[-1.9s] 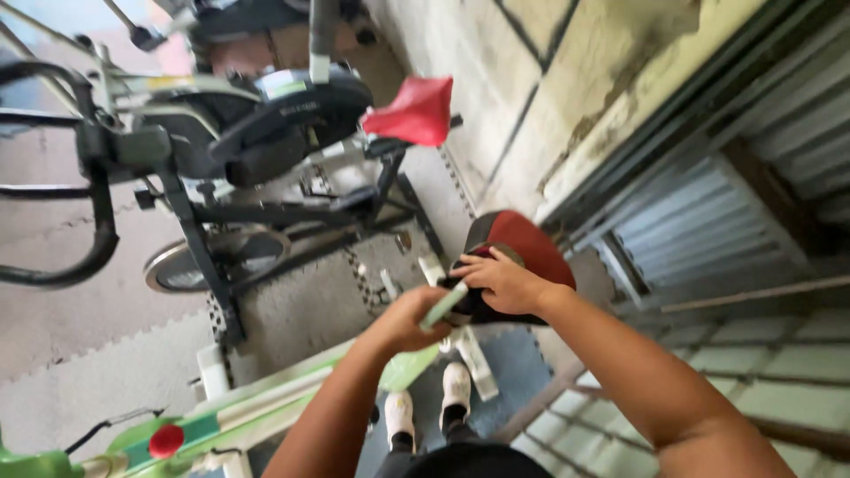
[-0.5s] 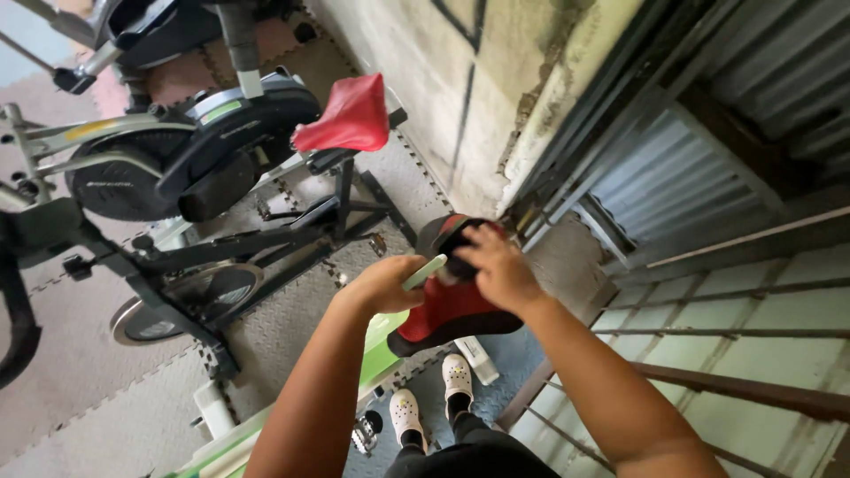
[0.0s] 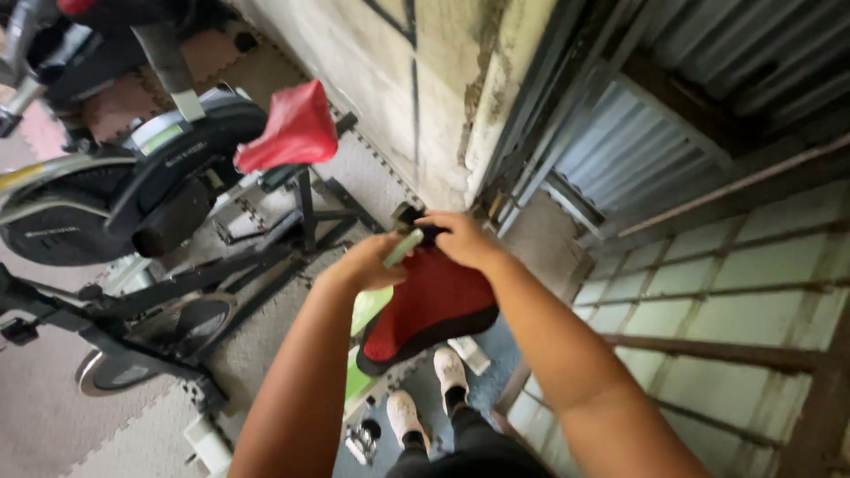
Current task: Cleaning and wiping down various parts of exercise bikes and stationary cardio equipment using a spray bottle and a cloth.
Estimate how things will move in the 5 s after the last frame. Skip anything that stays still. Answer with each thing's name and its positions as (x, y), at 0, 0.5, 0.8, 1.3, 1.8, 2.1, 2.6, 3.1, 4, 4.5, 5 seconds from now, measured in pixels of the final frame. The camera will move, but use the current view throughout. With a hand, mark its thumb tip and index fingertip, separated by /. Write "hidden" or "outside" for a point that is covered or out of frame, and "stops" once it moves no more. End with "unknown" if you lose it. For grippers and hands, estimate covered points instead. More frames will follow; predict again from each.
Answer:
light green spray bottle: (392, 263) (397, 247) (403, 242) (416, 243) (414, 240) (413, 254) (412, 247) (351, 304) (379, 354) (384, 361) (298, 465)
black cloth with olive trim: (422, 226) (440, 243) (510, 260) (506, 245) (489, 209) (422, 208) (523, 284) (493, 271) (450, 291) (421, 284) (350, 232)
left hand: (402, 270)/(409, 245) (404, 261)/(414, 227) (413, 255)/(419, 229) (425, 254)/(431, 235) (422, 255)/(430, 232) (421, 260)/(423, 240) (417, 252)/(424, 226) (370, 305)/(377, 263) (392, 355)/(405, 321) (390, 370)/(393, 325) (312, 453)/(278, 422)
right hand: (444, 238)/(419, 221) (465, 263)/(439, 236) (529, 282)/(509, 258) (515, 269)/(502, 245) (502, 229)/(493, 206) (437, 220)/(427, 198) (534, 292)/(526, 276) (510, 297)/(490, 278) (454, 332)/(437, 308) (441, 305)/(411, 291) (361, 222)/(339, 218)

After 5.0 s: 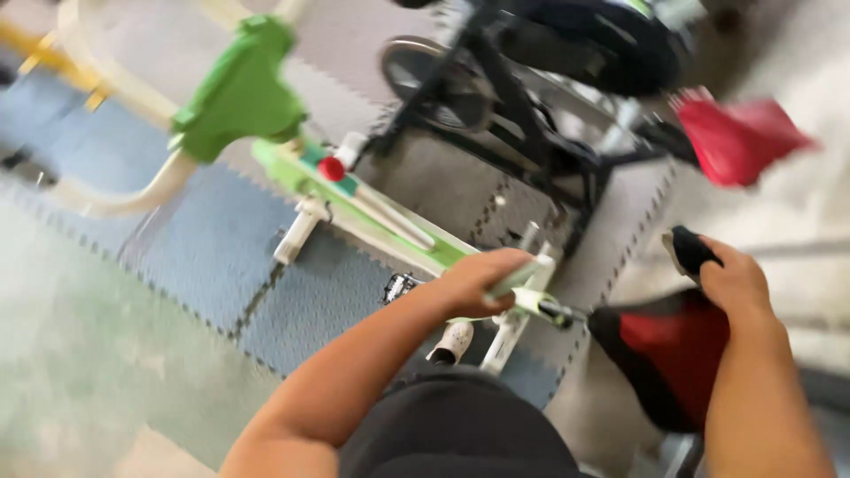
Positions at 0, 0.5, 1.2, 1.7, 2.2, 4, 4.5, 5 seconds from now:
light green spray bottle: (497, 289) (245, 247) (198, 206) (204, 209) (247, 229) (285, 225) stops
black cloth with olive trim: (689, 252) (284, 130) (239, 61) (237, 63) (251, 91) hidden (291, 162) (286, 164)
left hand: (511, 299)/(536, 260) (259, 234)/(231, 197) (204, 198)/(185, 164) (211, 199)/(189, 168) (254, 216)/(241, 188) (283, 210)/(260, 198) stops
right hand: (712, 264)/(702, 238) (332, 135)/(282, 106) (265, 100)/(235, 65) (261, 94)/(233, 69) (288, 109)/(257, 96) unknown

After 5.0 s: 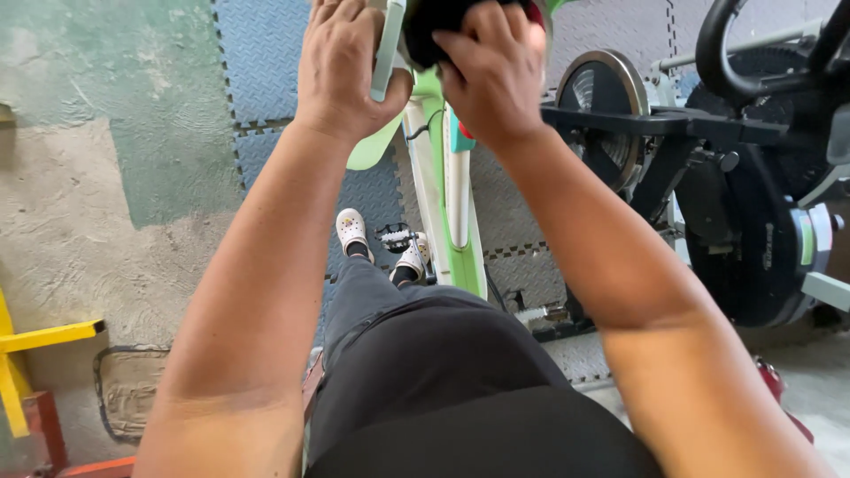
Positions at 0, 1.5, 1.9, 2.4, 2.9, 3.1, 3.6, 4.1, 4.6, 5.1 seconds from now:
light green spray bottle: (381, 82) (465, 148) (461, 142) (467, 139) stops
black cloth with olive trim: (454, 23) (529, 21) outside outside outside outside (524, 56) outside outside outside
left hand: (392, 68)/(384, 36) (484, 147)/(490, 94) (478, 141)/(484, 96) (477, 146)/(477, 97) (478, 145)/(478, 93) (479, 144)/(475, 93) (474, 139)/(476, 94) (476, 144)/(478, 91) (468, 142)/(472, 100) (471, 145)/(473, 101)
right hand: (450, 70)/(439, 44) (525, 50)/(552, 13) outside outside outside outside (517, 64)/(525, 50) outside outside outside

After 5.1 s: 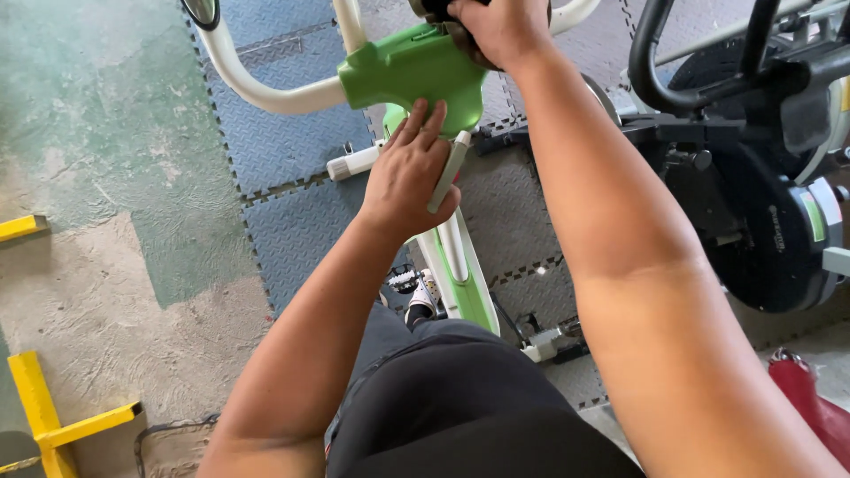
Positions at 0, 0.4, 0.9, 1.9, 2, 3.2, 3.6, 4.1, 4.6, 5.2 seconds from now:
light green spray bottle: (444, 185) (443, 183) (443, 180) (440, 186) (440, 183) (403, 170) (403, 169) (399, 183) (519, 241) (620, 417)
black cloth with olive trim: (452, 16) (485, 7) (504, 3) (476, 35) (433, 49) (489, 12) (362, 31) (372, 37) (647, 172) outside
left hand: (448, 193)/(444, 156) (451, 193)/(446, 150) (450, 188)/(444, 150) (448, 193)/(444, 152) (446, 193)/(445, 153) (414, 167)/(401, 132) (405, 168)/(394, 134) (410, 173)/(403, 120) (541, 251)/(564, 218) (626, 435)/(670, 435)
right hand: (455, 6)/outside (495, 16)/outside (501, 11)/outside (468, 63)/outside (432, 80)/(443, 15) (471, 35)/outside (361, 57)/(381, 26) (386, 68)/(402, 35) (627, 188)/(632, 172) outside

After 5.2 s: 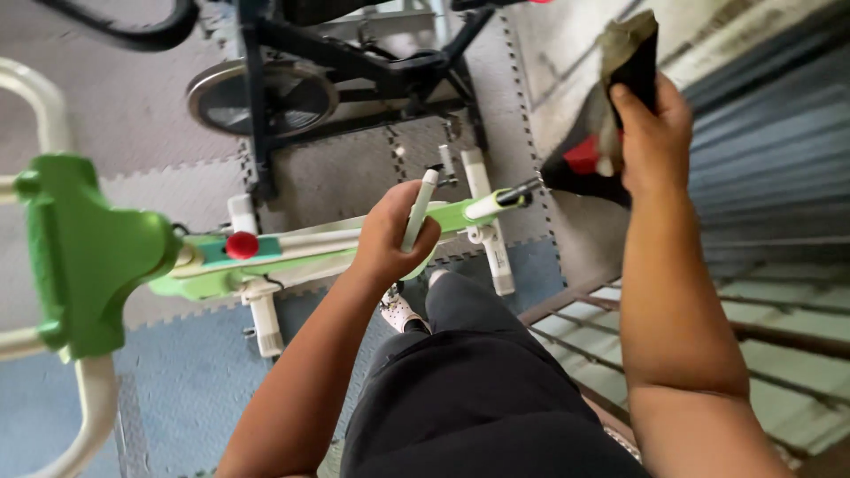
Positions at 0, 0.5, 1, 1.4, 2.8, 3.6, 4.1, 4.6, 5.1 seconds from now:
light green spray bottle: (414, 227) (528, 203) (566, 193) (561, 177) (578, 65) outside outside outside (547, 7)
black cloth with olive trim: (628, 80) (612, 124) (594, 141) (593, 152) (681, 45) outside outside outside outside
left hand: (431, 222)/(427, 185) (539, 211)/(551, 173) (577, 198)/(589, 156) (575, 184)/(584, 154) (594, 63)/(598, 31) outside outside outside (555, 1)/outside
right hand: (616, 90)/(620, 73) (630, 135)/(632, 104) (617, 141)/(593, 130) (614, 142)/(586, 138) (711, 49)/(694, 39) outside outside outside outside

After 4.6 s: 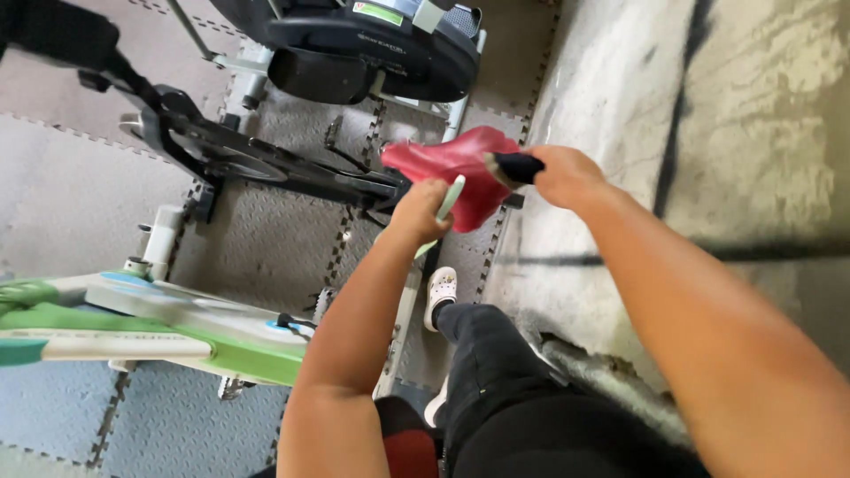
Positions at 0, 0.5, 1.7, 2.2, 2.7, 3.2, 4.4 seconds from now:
light green spray bottle: (442, 212) (429, 221) (400, 217) (397, 213) (398, 217) (408, 210) (375, 251)
black cloth with olive trim: (513, 169) (457, 146) (480, 161) (409, 168) (413, 166) (471, 151) (407, 208)
left hand: (448, 216)/(444, 196) (438, 221)/(432, 203) (408, 223)/(404, 199) (403, 218)/(400, 196) (411, 220)/(409, 189) (414, 219)/(408, 189) (386, 248)/(377, 221)
right hand: (543, 176)/(521, 159) (481, 158)/(463, 140) (501, 173)/(480, 155) (428, 167)/(423, 165) (444, 184)/(422, 155) (487, 181)/(470, 154) (424, 236)/(399, 210)

